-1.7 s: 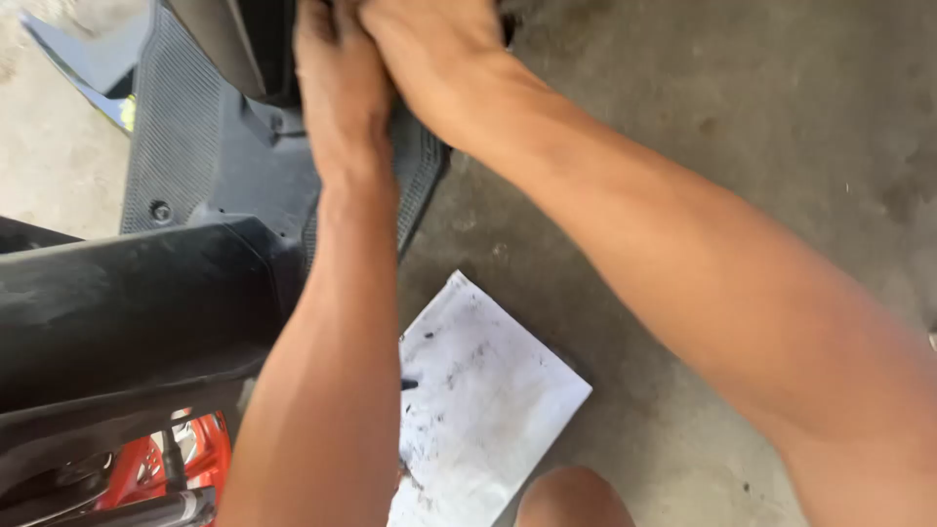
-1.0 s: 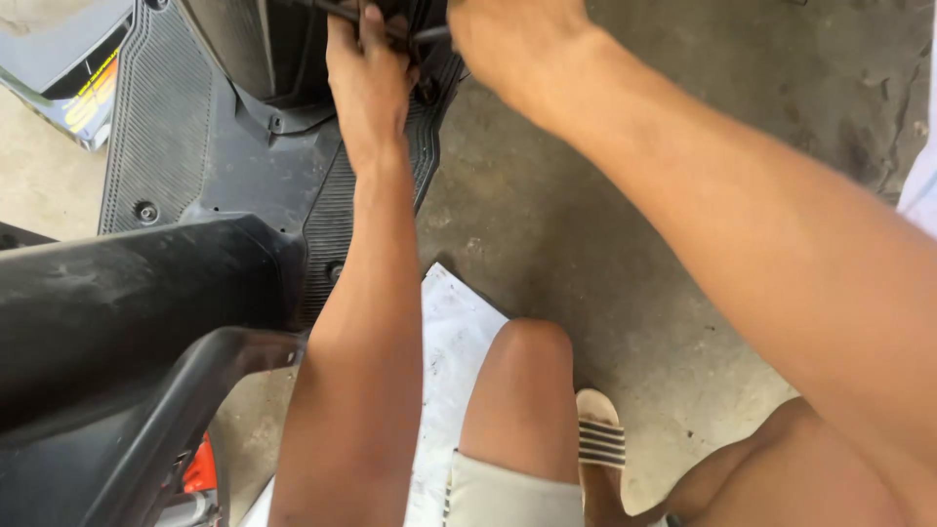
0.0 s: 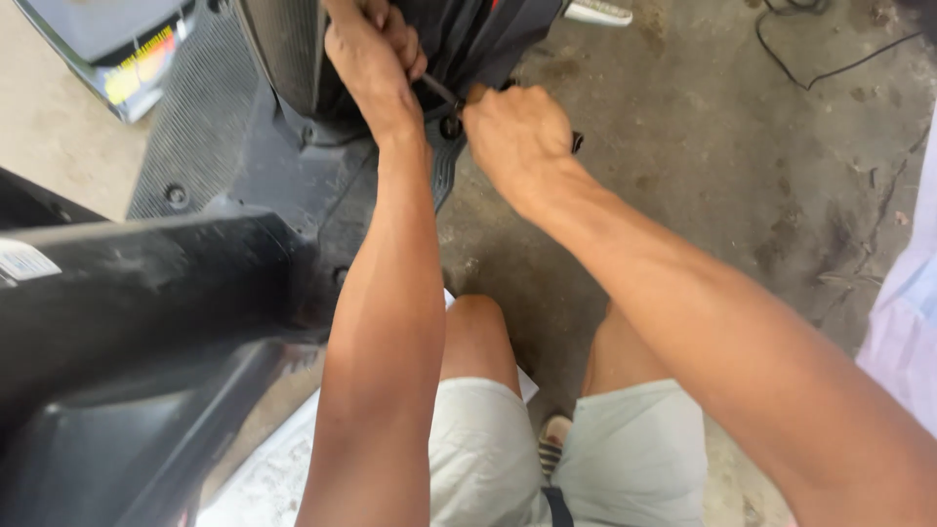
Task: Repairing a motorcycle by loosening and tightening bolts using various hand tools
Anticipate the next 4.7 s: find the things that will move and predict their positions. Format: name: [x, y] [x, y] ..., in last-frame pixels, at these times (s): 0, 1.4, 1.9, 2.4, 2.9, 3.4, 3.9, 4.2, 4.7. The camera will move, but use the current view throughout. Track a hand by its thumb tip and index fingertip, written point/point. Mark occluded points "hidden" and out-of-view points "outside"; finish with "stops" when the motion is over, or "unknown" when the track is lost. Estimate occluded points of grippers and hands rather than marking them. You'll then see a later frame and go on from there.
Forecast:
black Y-shaped socket wrench: [468, 111] [609, 73] [563, 66] [569, 62] [428, 83] [426, 87] [513, 16] [582, 173] [496, 298]
left hand: outside/[374, 38] [337, 65]/[384, 94] [353, 150]/[387, 164] [306, 100]/[356, 117] [285, 89]/[339, 102] [298, 62]/[348, 84] [379, 85]/[392, 67] [422, 216]/[424, 189] [529, 359]/[511, 336]
right hand: [499, 126]/[504, 125] [460, 68]/[475, 74] [441, 72]/[453, 97] [456, 97]/[469, 93] [455, 109]/[463, 101] [462, 111]/[473, 103] [492, 31]/[512, 30] [521, 173]/[530, 182] [466, 244]/[479, 277]

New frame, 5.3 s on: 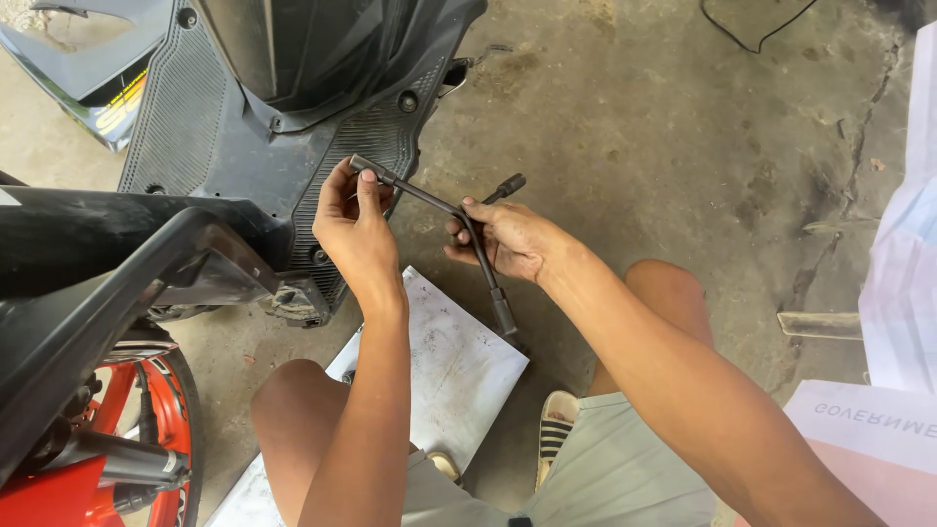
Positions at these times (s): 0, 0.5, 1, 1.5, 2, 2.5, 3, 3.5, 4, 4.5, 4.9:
black Y-shaped socket wrench: [466, 215] [480, 216] [484, 186] [434, 61] [403, 34] [396, 46] [390, 54] [400, 35] [417, 42] [402, 38] [398, 36]
left hand: [367, 172]/[360, 164] [391, 186]/[365, 177] [380, 187]/[352, 172] [384, 119]/[381, 90] outside [274, 4]/[312, 20] [303, 45]/[336, 56] outside outside outside outside
right hand: [466, 199]/[460, 216] [475, 203]/[474, 217] [470, 181]/[460, 182] [440, 78]/[447, 76] [431, 73]/[424, 58] [427, 81]/[421, 76] [426, 75]/[422, 65] [417, 67]/[419, 61] [410, 80]/[414, 68] [421, 77]/[417, 71] [423, 77]/[418, 72]

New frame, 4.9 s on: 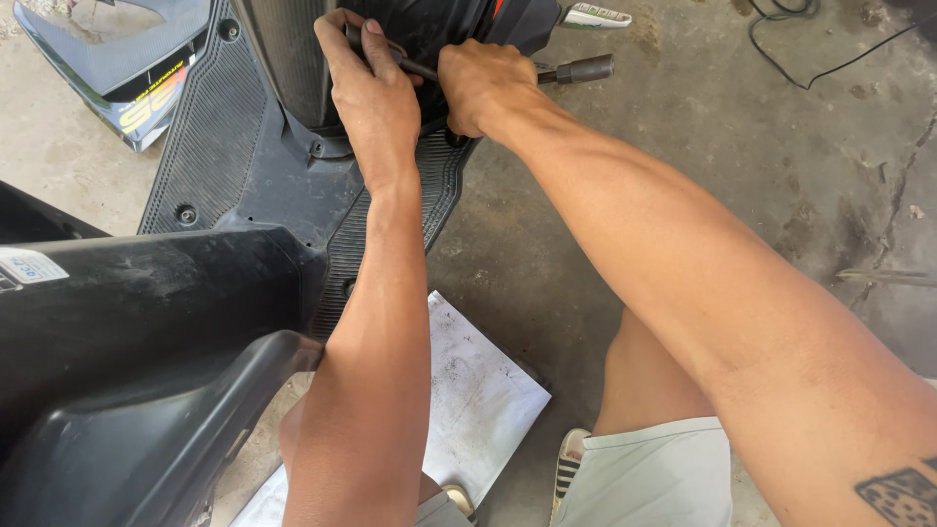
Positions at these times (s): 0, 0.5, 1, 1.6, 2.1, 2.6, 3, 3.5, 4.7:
black Y-shaped socket wrench: [461, 79] [439, 86] [432, 129] [554, 271] outside outside outside outside outside
left hand: [372, 28]/[365, 22] [359, 84]/[361, 85] [357, 140]/[352, 142] [490, 312]/[479, 300] outside outside outside outside outside
right hand: [481, 121]/[475, 114] [476, 108]/[463, 91] [479, 125]/[472, 122] [548, 226]/[571, 214] [426, 436]/[441, 418] outside outside outside outside

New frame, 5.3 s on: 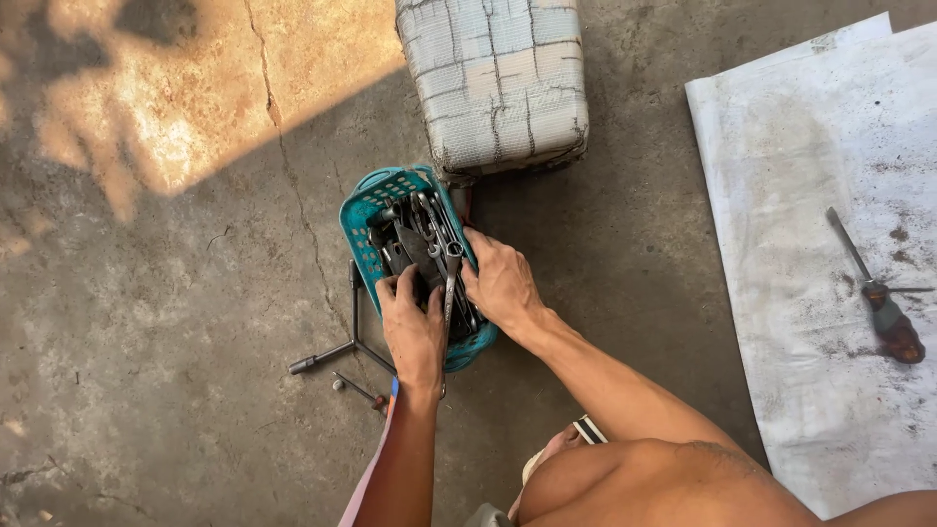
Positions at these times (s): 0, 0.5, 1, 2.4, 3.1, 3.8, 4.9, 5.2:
silver combination wrench: hidden hidden hidden hidden [406, 313] [775, 185] outside outside
long steel ring spanner: [447, 310] [431, 290] [428, 281] hidden [439, 326] hidden hidden hidden
left hand: [442, 290]/[416, 267] [432, 294]/[430, 281] [470, 284]/[450, 274] [452, 308]/[444, 297] [388, 346]/[403, 326] [720, 161]/[722, 146] unknown
right hand: [464, 263]/[459, 229] [467, 272]/[462, 254] [488, 297]/[495, 277] [472, 288]/[481, 275] [425, 290]/[408, 272] [796, 214]/[771, 205] outside outside

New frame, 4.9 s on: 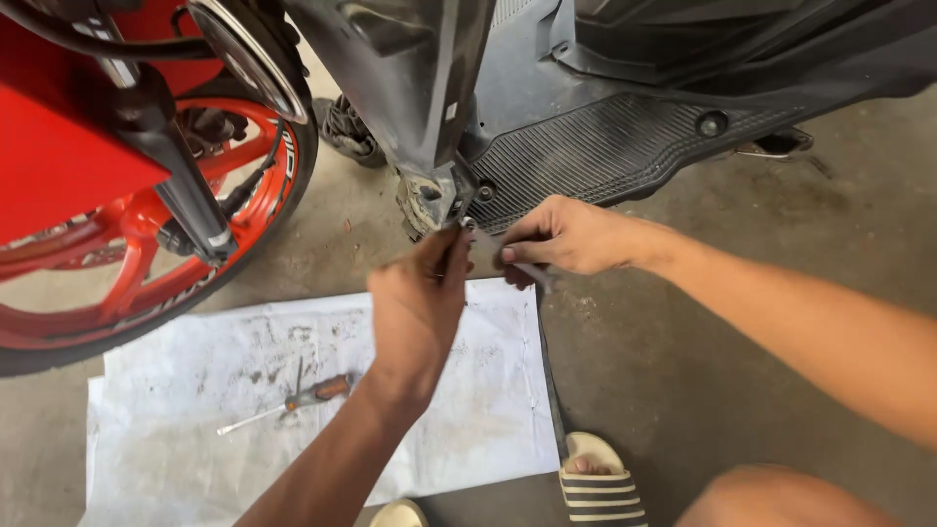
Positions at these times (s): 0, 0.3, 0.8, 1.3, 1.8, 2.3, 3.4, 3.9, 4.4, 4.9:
silver combination wrench: [508, 253] [551, 233] [536, 247] [542, 236] [537, 205] [292, 257] outside outside outside outside
left hand: [468, 239]/[469, 233] [521, 245]/[503, 214] [505, 255]/[511, 199] [513, 242]/[503, 195] [532, 240]/[536, 209] [275, 319]/[230, 294] outside outside outside outside
right hand: [505, 252]/[489, 262] [541, 214]/[537, 226] [532, 216]/[530, 239] [530, 224]/[533, 235] [523, 221]/[525, 218] [276, 271]/[297, 294] outside outside outside outside

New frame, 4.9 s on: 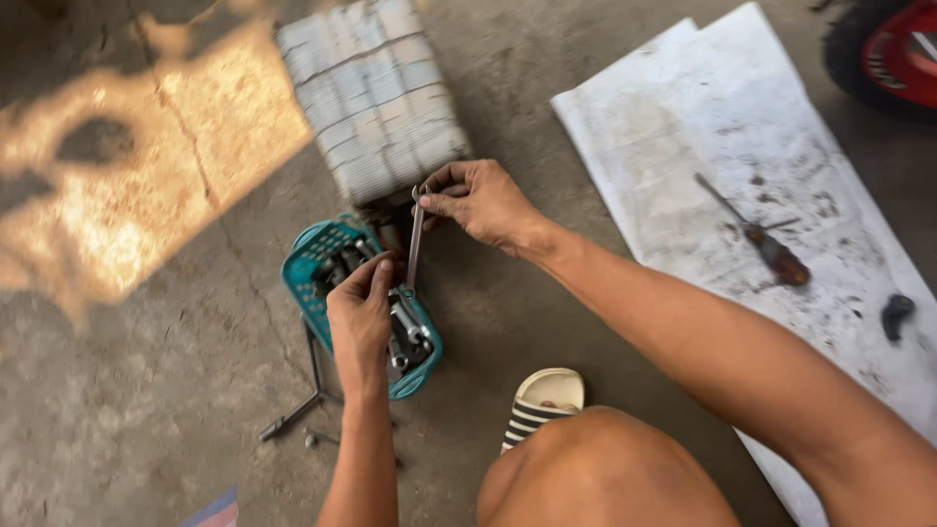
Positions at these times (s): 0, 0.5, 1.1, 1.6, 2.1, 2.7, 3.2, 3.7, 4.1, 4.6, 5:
smaller silver combination wrench: [414, 243] [897, 134] outside outside outside outside outside outside outside outside outside
left hand: [384, 265]/[388, 255] [782, 176]/[797, 162] outside outside outside outside outside outside outside outside outside
right hand: [423, 204]/[423, 194] outside unknown

